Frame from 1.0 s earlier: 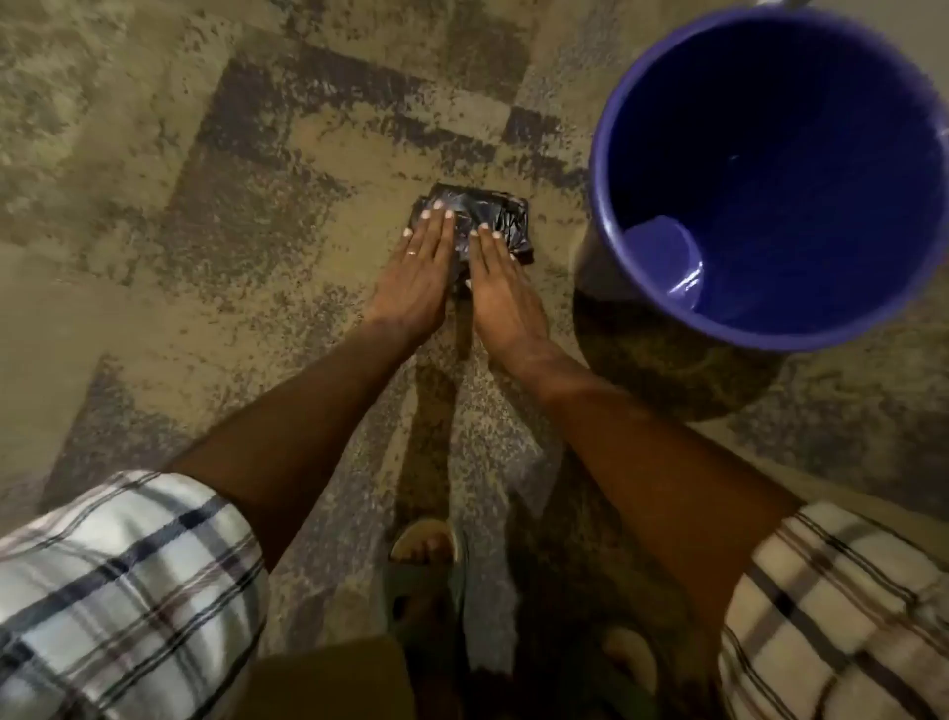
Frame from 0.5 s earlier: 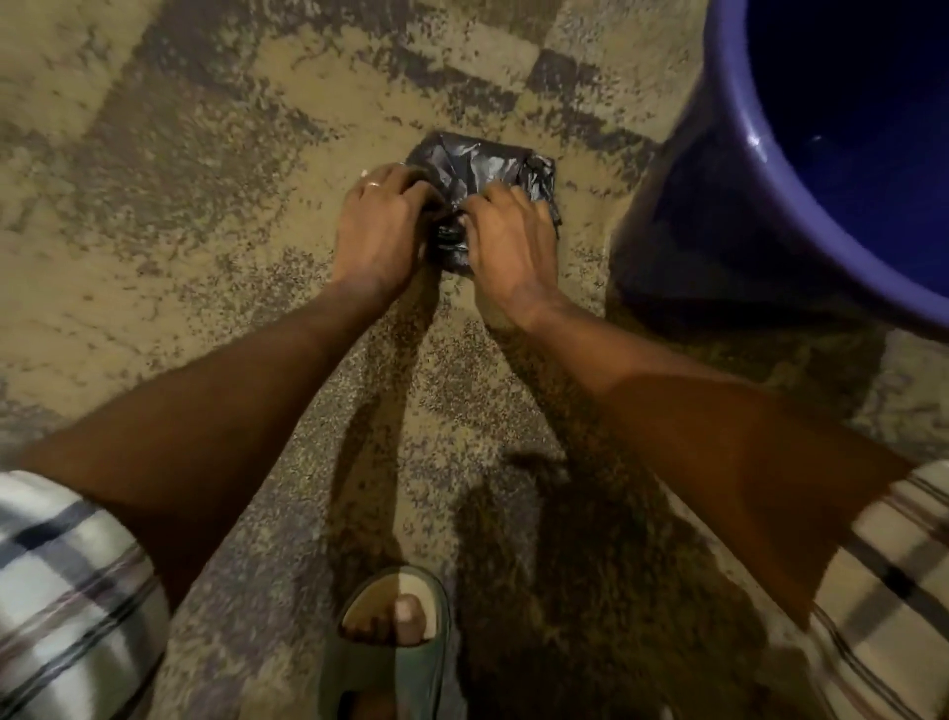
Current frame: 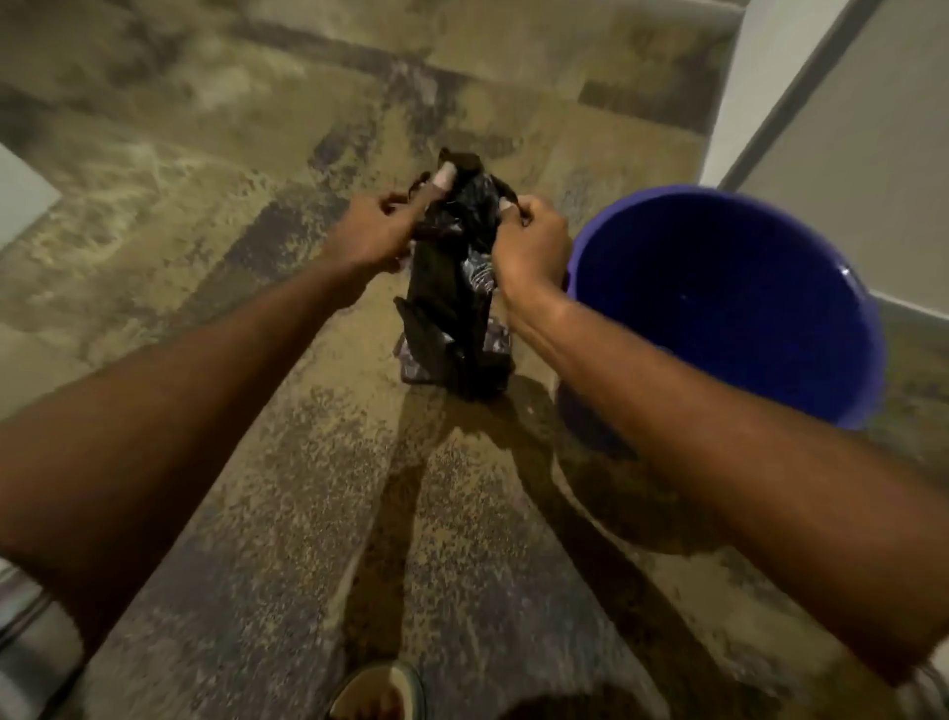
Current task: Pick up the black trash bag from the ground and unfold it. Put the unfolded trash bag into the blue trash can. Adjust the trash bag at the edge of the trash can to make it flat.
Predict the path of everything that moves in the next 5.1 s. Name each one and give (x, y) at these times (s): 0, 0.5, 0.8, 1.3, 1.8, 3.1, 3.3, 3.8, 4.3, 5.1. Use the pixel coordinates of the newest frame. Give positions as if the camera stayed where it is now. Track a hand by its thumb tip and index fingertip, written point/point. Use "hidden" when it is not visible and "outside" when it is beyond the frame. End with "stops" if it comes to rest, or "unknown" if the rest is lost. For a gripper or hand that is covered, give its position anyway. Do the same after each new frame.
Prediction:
black trash bag: (457, 267) outside outside outside (783, 359) (690, 336) (683, 342) (712, 326) (713, 319) (682, 319)
blue plastic trash can: (719, 312) (719, 312) (719, 312) (719, 312) (719, 312) (719, 312) (719, 312) (719, 312) (719, 312) (658, 338)
left hand: (450, 175)/(436, 224) outside outside (920, 137)/outside (605, 383)/(695, 228) (675, 176)/(632, 228) (672, 200)/(632, 252) (604, 301)/(617, 261) (591, 263)/(568, 239) (572, 247)/(611, 227)
right hand: (512, 208)/(492, 217) outside unknown

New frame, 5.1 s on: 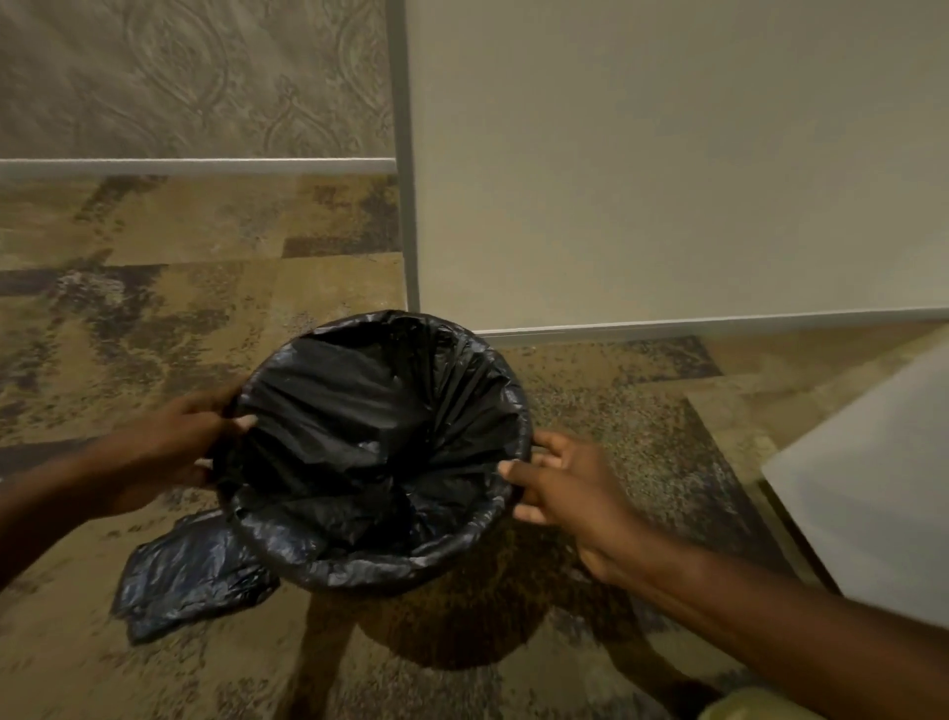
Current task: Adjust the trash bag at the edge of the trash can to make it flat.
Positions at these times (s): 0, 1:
black trash bag: (375, 448) (752, 273)
blue plastic trash can: (378, 468) (749, 346)
left hand: (249, 425)/(274, 394) (612, 228)/(622, 239)
right hand: (500, 466)/(505, 435) (919, 287)/(928, 280)

